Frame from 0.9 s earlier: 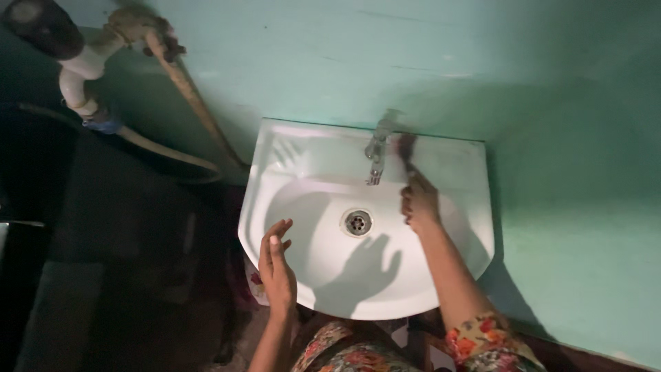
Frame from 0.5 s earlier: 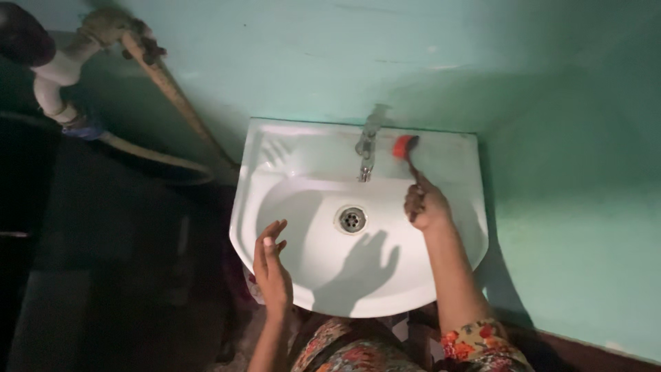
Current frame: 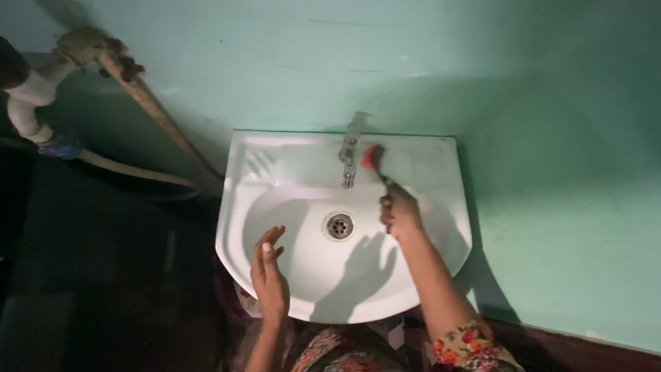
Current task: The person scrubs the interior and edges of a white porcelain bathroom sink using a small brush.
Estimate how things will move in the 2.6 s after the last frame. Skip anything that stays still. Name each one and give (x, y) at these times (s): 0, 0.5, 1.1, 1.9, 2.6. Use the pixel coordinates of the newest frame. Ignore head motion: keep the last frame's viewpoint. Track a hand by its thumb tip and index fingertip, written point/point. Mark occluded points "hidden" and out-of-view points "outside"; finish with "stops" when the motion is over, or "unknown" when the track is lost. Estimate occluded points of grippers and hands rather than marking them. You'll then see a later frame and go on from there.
small scrub brush with red bristles: (378, 167) (365, 161) (432, 162) (424, 163) (436, 173)
left hand: (265, 243)/(276, 230) (283, 238)/(297, 226) (345, 227)/(354, 218) (351, 226)/(366, 216) (368, 220)/(374, 212)
right hand: (391, 184)/(386, 186) (375, 179)/(368, 180) (434, 185)/(432, 173) (436, 176)/(429, 171) (453, 186)/(443, 184)

